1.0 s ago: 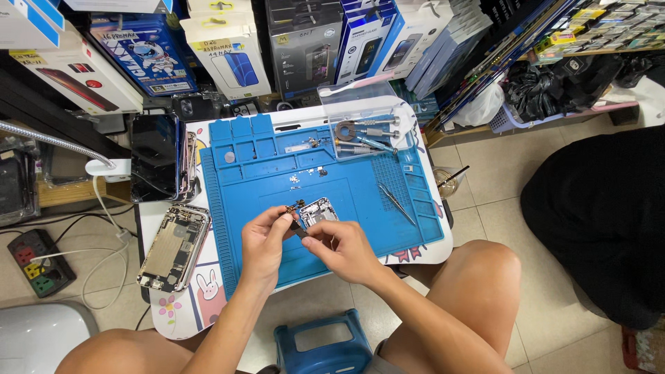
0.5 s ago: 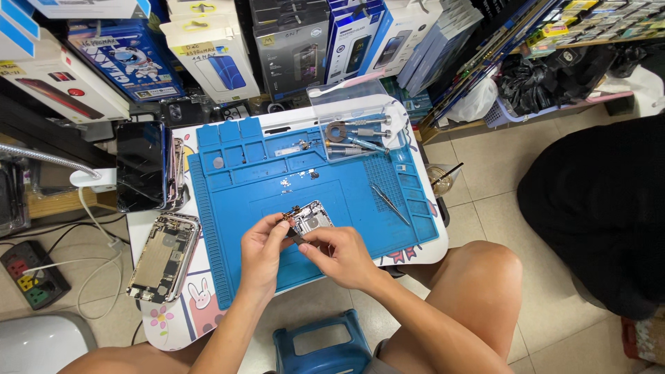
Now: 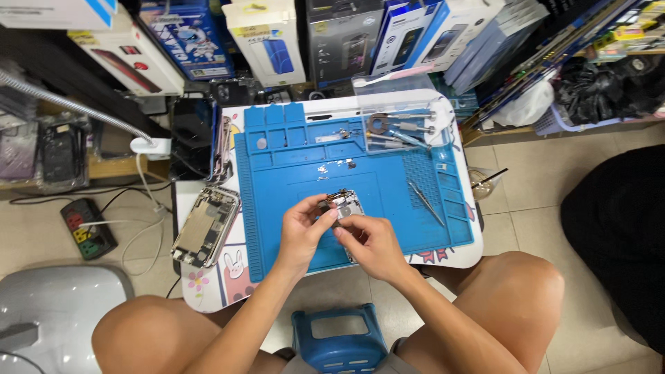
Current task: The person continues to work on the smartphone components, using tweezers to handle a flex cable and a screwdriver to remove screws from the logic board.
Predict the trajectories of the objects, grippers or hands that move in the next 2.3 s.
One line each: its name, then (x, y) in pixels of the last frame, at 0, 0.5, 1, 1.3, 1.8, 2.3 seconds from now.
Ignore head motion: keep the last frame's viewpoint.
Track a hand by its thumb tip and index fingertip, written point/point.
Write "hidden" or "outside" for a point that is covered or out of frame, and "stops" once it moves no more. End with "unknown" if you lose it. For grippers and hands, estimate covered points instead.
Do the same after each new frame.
small black flex cable assembly: (331, 205) (335, 201) (342, 203) (343, 209) (343, 214) (344, 215)
left hand: (338, 213)/(330, 196) (342, 211)/(334, 192) (347, 219)/(342, 200) (344, 215)/(344, 200) (340, 218)/(352, 202) (347, 230)/(352, 207)
right hand: (338, 230)/(334, 232) (341, 221)/(337, 223) (346, 210)/(343, 210) (349, 212)/(351, 214) (348, 215)/(347, 220) (349, 212)/(351, 216)

